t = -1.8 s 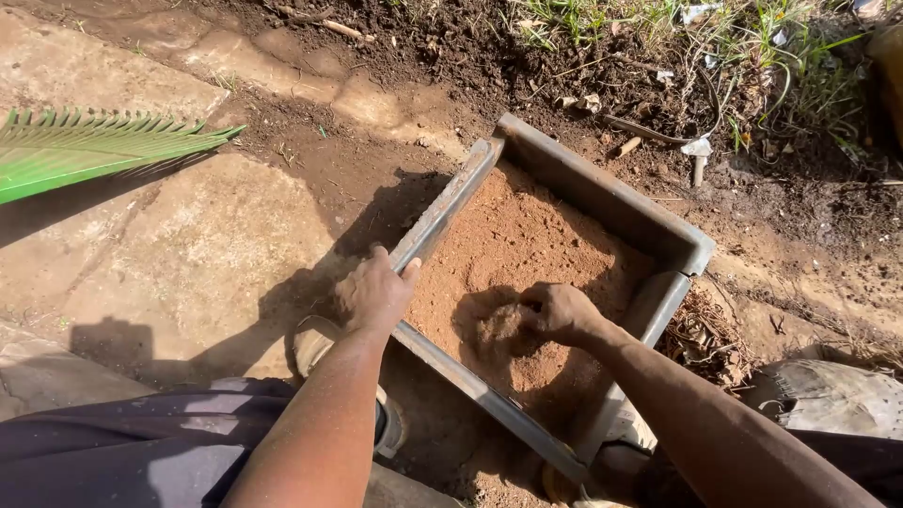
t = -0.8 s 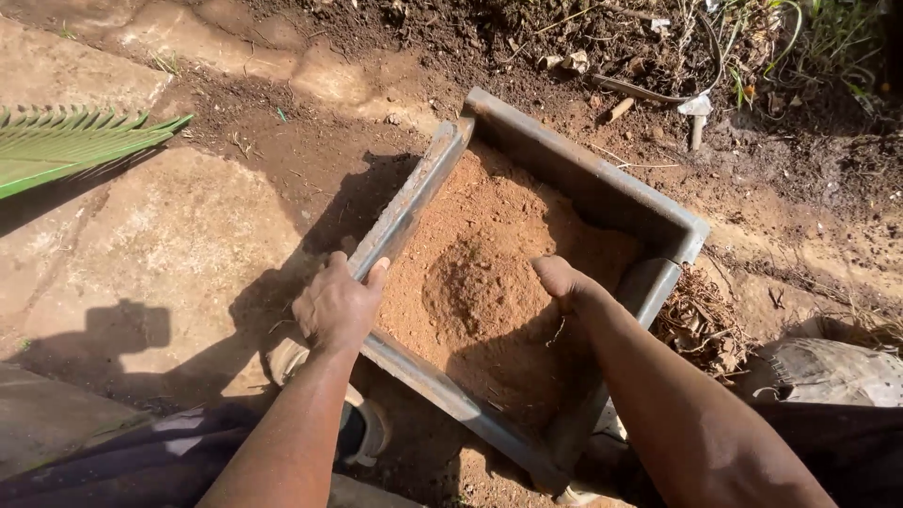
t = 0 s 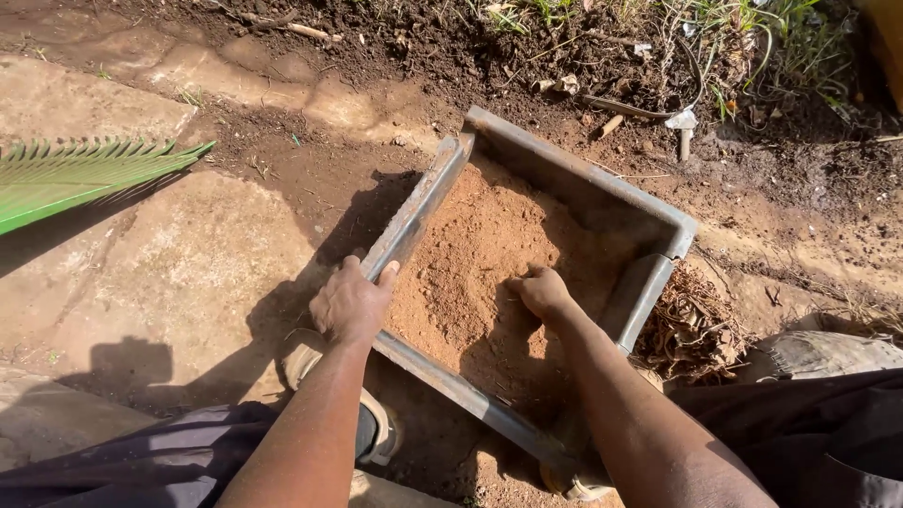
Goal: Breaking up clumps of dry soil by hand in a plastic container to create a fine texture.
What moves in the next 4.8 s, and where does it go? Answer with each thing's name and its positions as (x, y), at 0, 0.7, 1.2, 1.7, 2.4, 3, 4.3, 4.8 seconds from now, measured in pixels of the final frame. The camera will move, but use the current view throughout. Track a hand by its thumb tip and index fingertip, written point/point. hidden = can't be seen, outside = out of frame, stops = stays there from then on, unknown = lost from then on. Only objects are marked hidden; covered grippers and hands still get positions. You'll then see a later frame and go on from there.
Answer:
left hand: (390, 271)/(359, 278) (389, 274)/(359, 282) (391, 276)/(363, 282) (384, 274)/(350, 252) (431, 308)/(432, 308) (427, 314)/(425, 307) (434, 305)/(439, 311) (435, 304)/(438, 309)
right hand: (503, 288)/(514, 287) (496, 302)/(497, 300) (425, 292)/(418, 275) (470, 283)/(467, 272) (515, 263)/(522, 262) (527, 261)/(517, 252) (546, 250)/(561, 267) (526, 287)/(551, 294)

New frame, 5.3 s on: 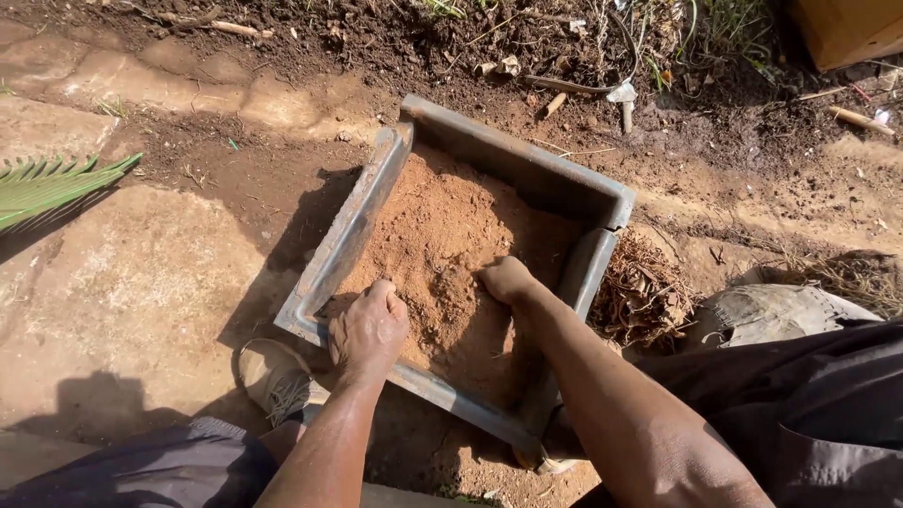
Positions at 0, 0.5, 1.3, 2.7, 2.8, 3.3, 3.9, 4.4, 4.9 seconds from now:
right hand: (474, 277)/(480, 280) (498, 214)/(496, 204) (509, 208)/(509, 199) (482, 199)/(485, 212) (491, 188)/(481, 218) (469, 307)/(484, 305) (487, 215)/(479, 255) (498, 256)/(496, 247) (473, 247)/(472, 257)

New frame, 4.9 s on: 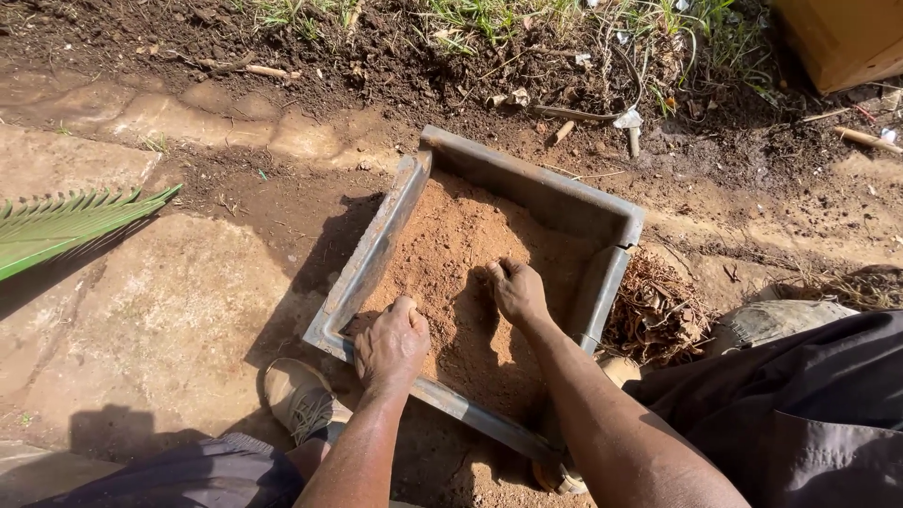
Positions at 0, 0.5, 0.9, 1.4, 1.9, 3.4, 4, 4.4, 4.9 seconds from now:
right hand: (488, 265)/(486, 276) (543, 195)/(500, 227) (465, 276)/(466, 260) (487, 242)/(487, 267) (452, 251)/(456, 236) (523, 240)/(530, 259) (526, 266)/(531, 268) (541, 270)/(550, 262) (517, 248)/(521, 262)

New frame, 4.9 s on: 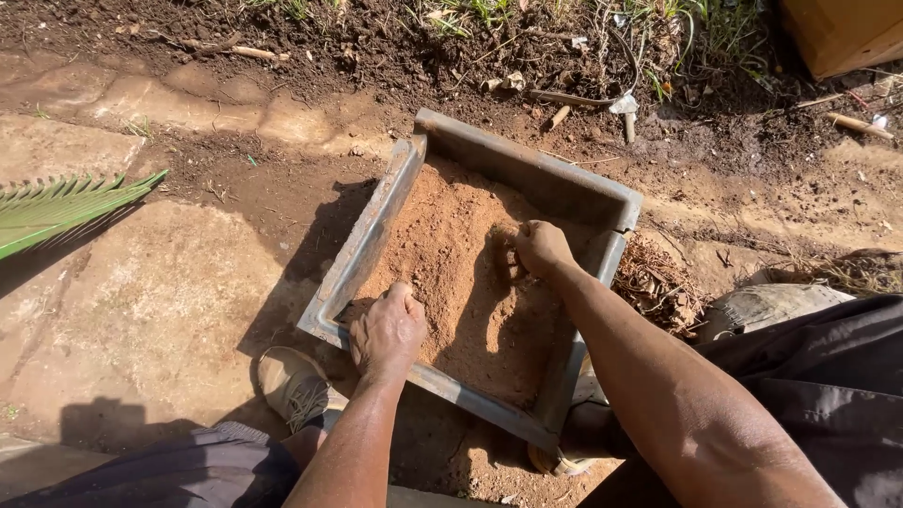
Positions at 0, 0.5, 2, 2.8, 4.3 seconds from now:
right hand: (512, 236)/(516, 251) (512, 257)/(508, 264) (504, 288)/(514, 291) (517, 274)/(520, 279) (520, 271)/(517, 267)

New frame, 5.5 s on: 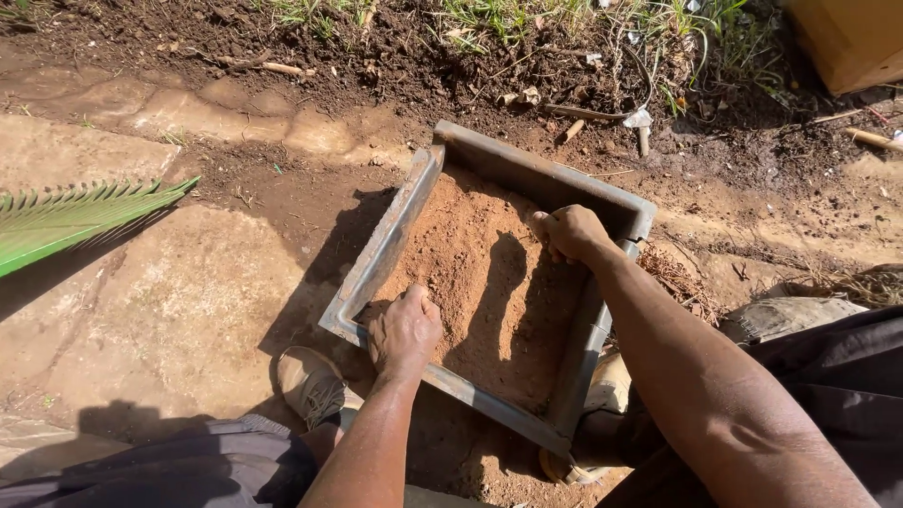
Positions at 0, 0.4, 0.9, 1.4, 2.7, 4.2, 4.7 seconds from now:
left hand: (419, 296)/(423, 303) (420, 295)/(424, 304) (413, 295)/(420, 301) (418, 294)/(422, 303) (417, 293)/(420, 298) (412, 298)/(413, 304) (398, 300)/(400, 311)
right hand: (543, 224)/(546, 245) (523, 321)/(544, 314) (496, 328)/(518, 339) (522, 284)/(542, 286) (515, 224)/(500, 244) (505, 320)/(517, 331) (488, 335)/(493, 348)

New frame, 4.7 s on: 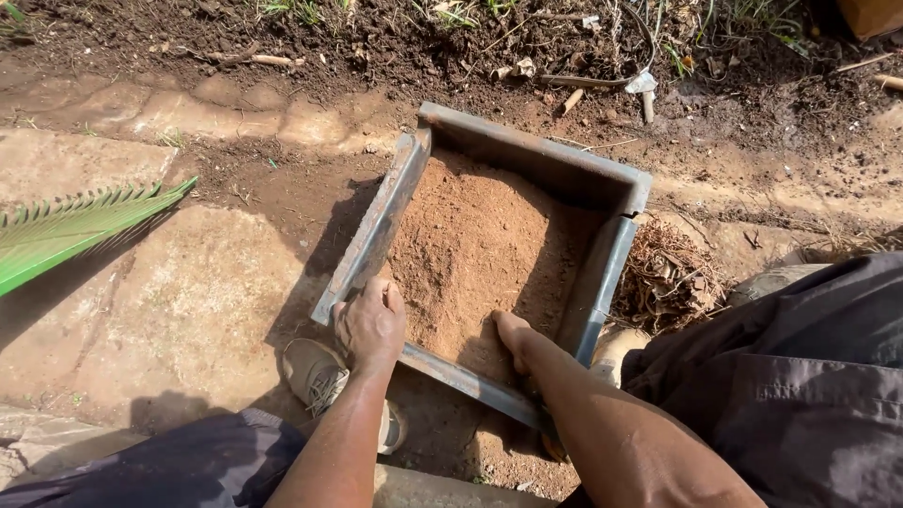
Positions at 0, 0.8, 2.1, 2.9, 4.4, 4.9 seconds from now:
left hand: (389, 286)/(392, 297) (390, 284)/(389, 293) (390, 280)/(394, 280) (390, 280)/(394, 278) (388, 279)/(393, 286) (386, 277)/(391, 288)
right hand: (486, 318)/(493, 331) (498, 239)/(494, 240) (515, 219)/(511, 208) (509, 208)/(505, 219) (564, 189)/(566, 180) (538, 253)/(543, 246)

